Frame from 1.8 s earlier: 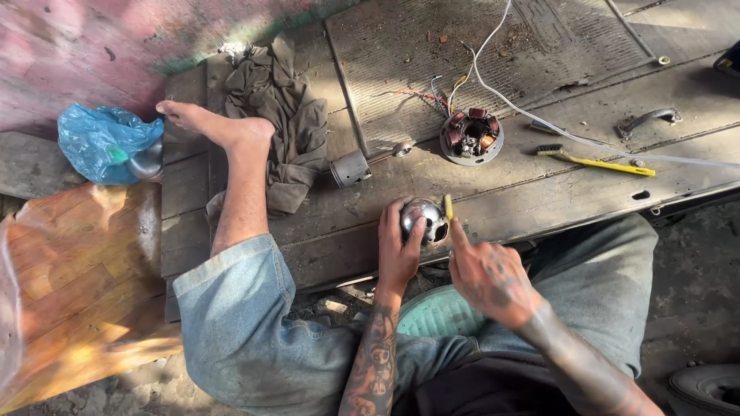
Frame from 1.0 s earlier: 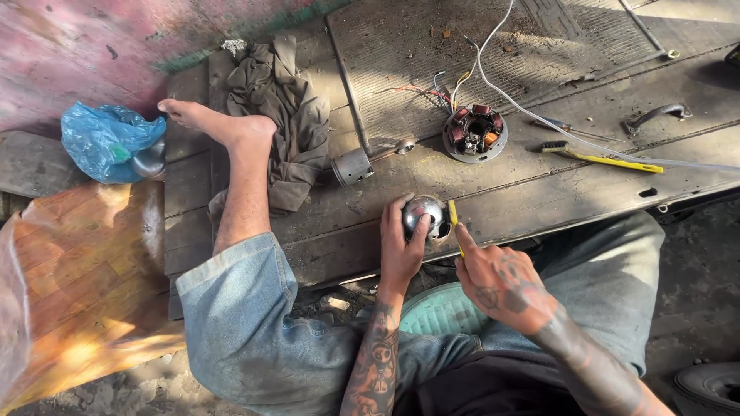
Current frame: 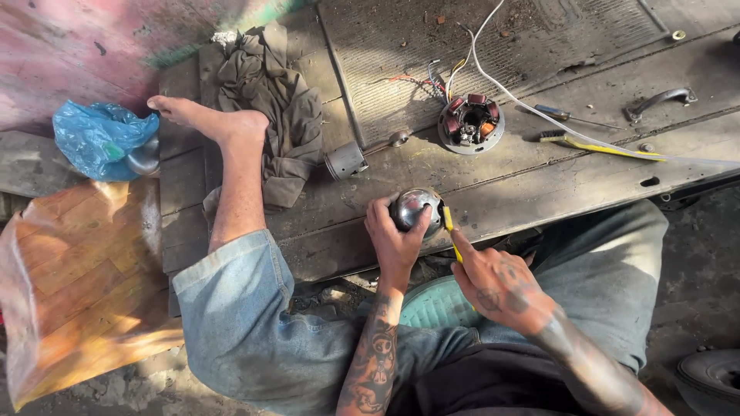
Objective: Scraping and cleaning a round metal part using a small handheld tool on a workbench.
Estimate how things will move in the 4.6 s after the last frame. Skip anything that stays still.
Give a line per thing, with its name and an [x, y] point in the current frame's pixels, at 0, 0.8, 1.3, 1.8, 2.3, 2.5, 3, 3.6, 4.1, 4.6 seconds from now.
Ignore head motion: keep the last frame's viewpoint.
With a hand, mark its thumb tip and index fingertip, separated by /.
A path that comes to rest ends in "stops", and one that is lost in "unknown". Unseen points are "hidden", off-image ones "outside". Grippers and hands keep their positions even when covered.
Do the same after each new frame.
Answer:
round chrome metal housing: [417, 213] [415, 213] [412, 212] [414, 214] [416, 211] [414, 210] [412, 212] [406, 225] [410, 222] [415, 217]
yellow-handled wire brush: [458, 252] [448, 272] [452, 258] [451, 252] [453, 256] [453, 258] [469, 223] [492, 226] [456, 245] [480, 229]
left hand: [431, 211]/[399, 196] [424, 206]/[401, 190] [421, 207]/[402, 194] [420, 206]/[401, 193] [422, 204]/[401, 190] [419, 203]/[400, 189] [420, 203]/[399, 185] [393, 204]/[400, 199] [411, 214]/[407, 186] [418, 208]/[414, 188]
right hand: [462, 271]/[456, 230] [444, 286]/[446, 241] [449, 273]/[446, 231] [448, 266]/[446, 225] [453, 269]/[448, 233] [453, 273]/[449, 237] [473, 248]/[472, 202] [493, 226]/[482, 235] [460, 252]/[448, 237] [448, 241]/[456, 232]

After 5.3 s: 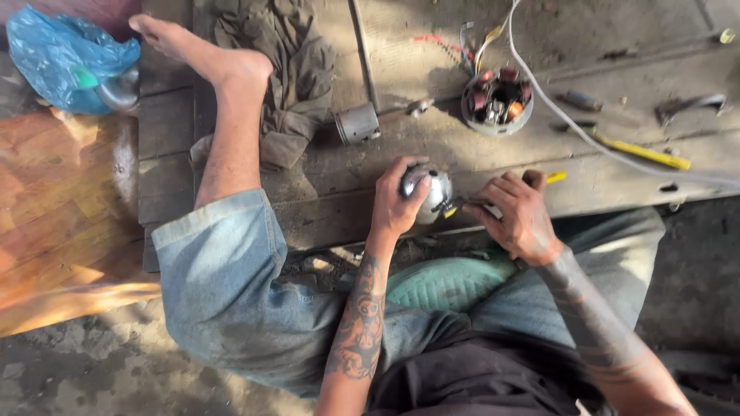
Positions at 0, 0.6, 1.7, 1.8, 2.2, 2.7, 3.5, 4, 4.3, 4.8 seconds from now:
yellow-handled wire brush: [504, 194] [489, 200] [497, 189] [495, 188] [487, 192] [488, 193] [500, 186] [490, 192] [484, 196] [483, 192]
right hand: [465, 209]/[472, 204] [453, 218]/[464, 213] [456, 211]/[468, 204] [460, 207]/[470, 199] [451, 216]/[465, 208] [452, 218]/[454, 204] [464, 204]/[472, 191] [455, 214]/[466, 203] [450, 217]/[461, 212] [449, 218]/[459, 208]

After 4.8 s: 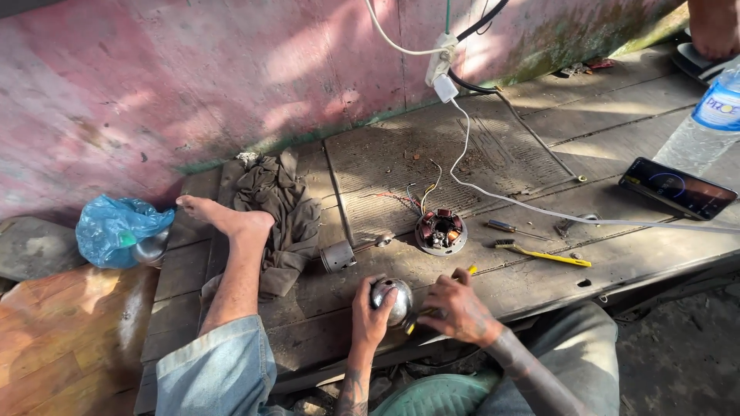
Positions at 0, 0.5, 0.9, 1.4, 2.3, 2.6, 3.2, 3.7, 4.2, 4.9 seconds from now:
yellow-handled wire brush: [441, 299] [446, 296] [444, 303] [443, 300] [442, 300] [449, 293] [452, 280] [440, 289] [448, 281] [436, 332]
left hand: [395, 291]/[386, 279] [394, 291]/[387, 280] [396, 293]/[385, 282] [394, 292]/[372, 286] [394, 292]/[382, 283] [396, 288]/[383, 277] [398, 290]/[388, 272] [398, 288]/[387, 271] [397, 287]/[386, 271] [372, 282]/[374, 273]
right hand: [416, 324]/[424, 315] [421, 319]/[427, 307] [419, 325]/[428, 319] [419, 322]/[422, 313] [415, 319]/[426, 312] [422, 308]/[432, 303] [424, 292]/[432, 288] [413, 308]/[419, 305] [419, 298]/[424, 291] [422, 318]/[421, 294]

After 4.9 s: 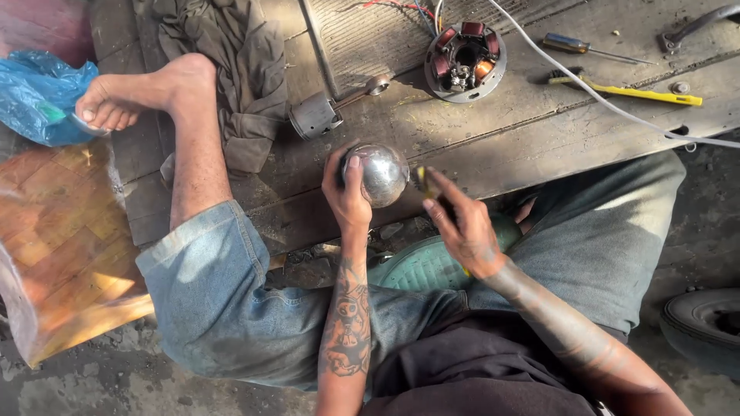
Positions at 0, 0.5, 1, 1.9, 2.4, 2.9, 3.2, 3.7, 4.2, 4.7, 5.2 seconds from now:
round chrome metal housing: [376, 174] [374, 174] [371, 175] [399, 182] [398, 185] [393, 185] stops
yellow-handled wire brush: [444, 217] [425, 224] [424, 220] [472, 226] [443, 237] [438, 241] [437, 234] [439, 236] [437, 239] [438, 243] [435, 248]
left hand: [357, 158]/[360, 142] [353, 154]/[357, 144] [354, 153]/[360, 150] [412, 177]/[377, 156] [402, 162]/[392, 153] [396, 164]/[385, 160] [394, 161]/[384, 157] [394, 164]/[384, 161] [392, 161]/[380, 158] stops
right hand: [426, 200]/[425, 168] [407, 221]/[395, 196] [411, 218]/[400, 196] [469, 195]/[466, 163] [435, 210]/[437, 176] [429, 211]/[428, 176] [431, 205]/[433, 174] [429, 203]/[432, 172] [426, 208]/[425, 177] [428, 211]/[426, 182] [423, 215]/[420, 185]

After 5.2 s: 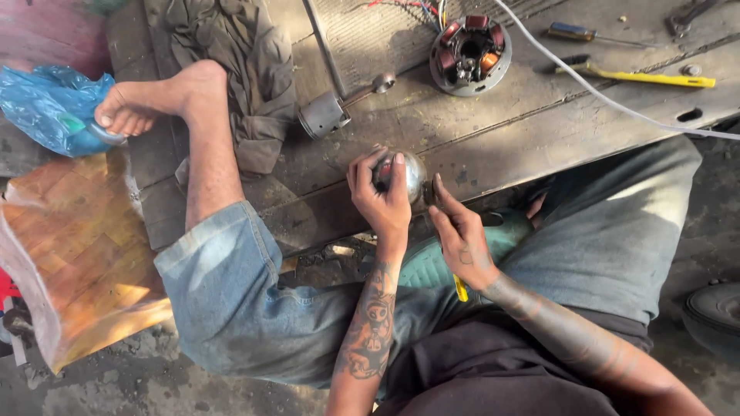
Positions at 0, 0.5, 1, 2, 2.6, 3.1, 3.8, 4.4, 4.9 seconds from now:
round chrome metal housing: [399, 177] [400, 178] [366, 187] [366, 190] [373, 181] [372, 183] [386, 192] [400, 188] [397, 190]
yellow-handled wire brush: [446, 242] [457, 242] [465, 183] [412, 158] [430, 127] [459, 156] [438, 187] [472, 184] [465, 193]
left hand: [399, 153]/[387, 150] [407, 161]/[395, 151] [338, 164]/[351, 155] [346, 159]/[354, 156] [348, 151]/[348, 155] [343, 154]/[350, 155] [362, 193]/[358, 179] [384, 185]/[385, 195] [365, 183]/[380, 209]
right hand: [433, 209]/[429, 179] [450, 221]/[451, 178] [443, 188]/[436, 170] [386, 206]/[393, 199] [395, 184]/[403, 176] [449, 140]/[441, 142] [409, 195]/[416, 179] [451, 182]/[442, 151] [435, 190]/[421, 173]

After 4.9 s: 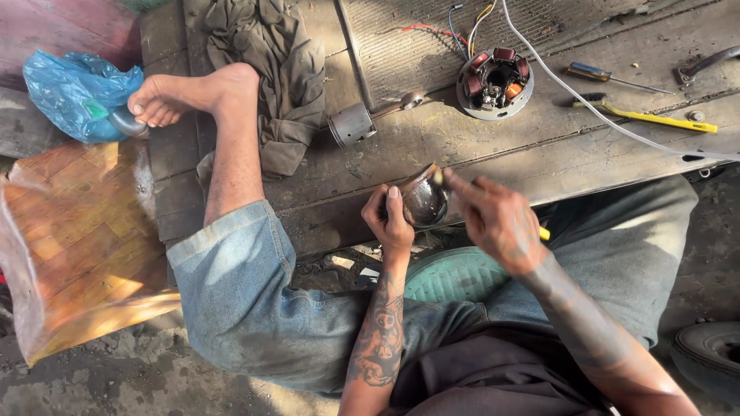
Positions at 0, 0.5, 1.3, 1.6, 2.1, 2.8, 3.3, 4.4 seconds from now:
round chrome metal housing: [421, 198] [421, 193] [409, 184] [412, 193] [407, 195] [393, 188] [406, 195] [404, 194]
yellow-handled wire brush: [488, 206] [484, 203] [478, 208] [481, 212] [481, 185] [459, 207] [452, 192] [449, 187]
left hand: [391, 188]/[401, 216] [394, 185]/[404, 213] [369, 174]/[383, 199] [371, 178]/[385, 200] [374, 171]/[383, 188] [363, 176]/[375, 202] [380, 178]/[375, 207] [380, 185]/[381, 212]
right hand: [460, 201]/[447, 184] [454, 213]/[447, 206] [452, 213]/[436, 198] [448, 223]/[429, 213] [450, 200]/[430, 190] [432, 213]/[416, 201] [429, 210]/[421, 209] [425, 217]/[425, 220]

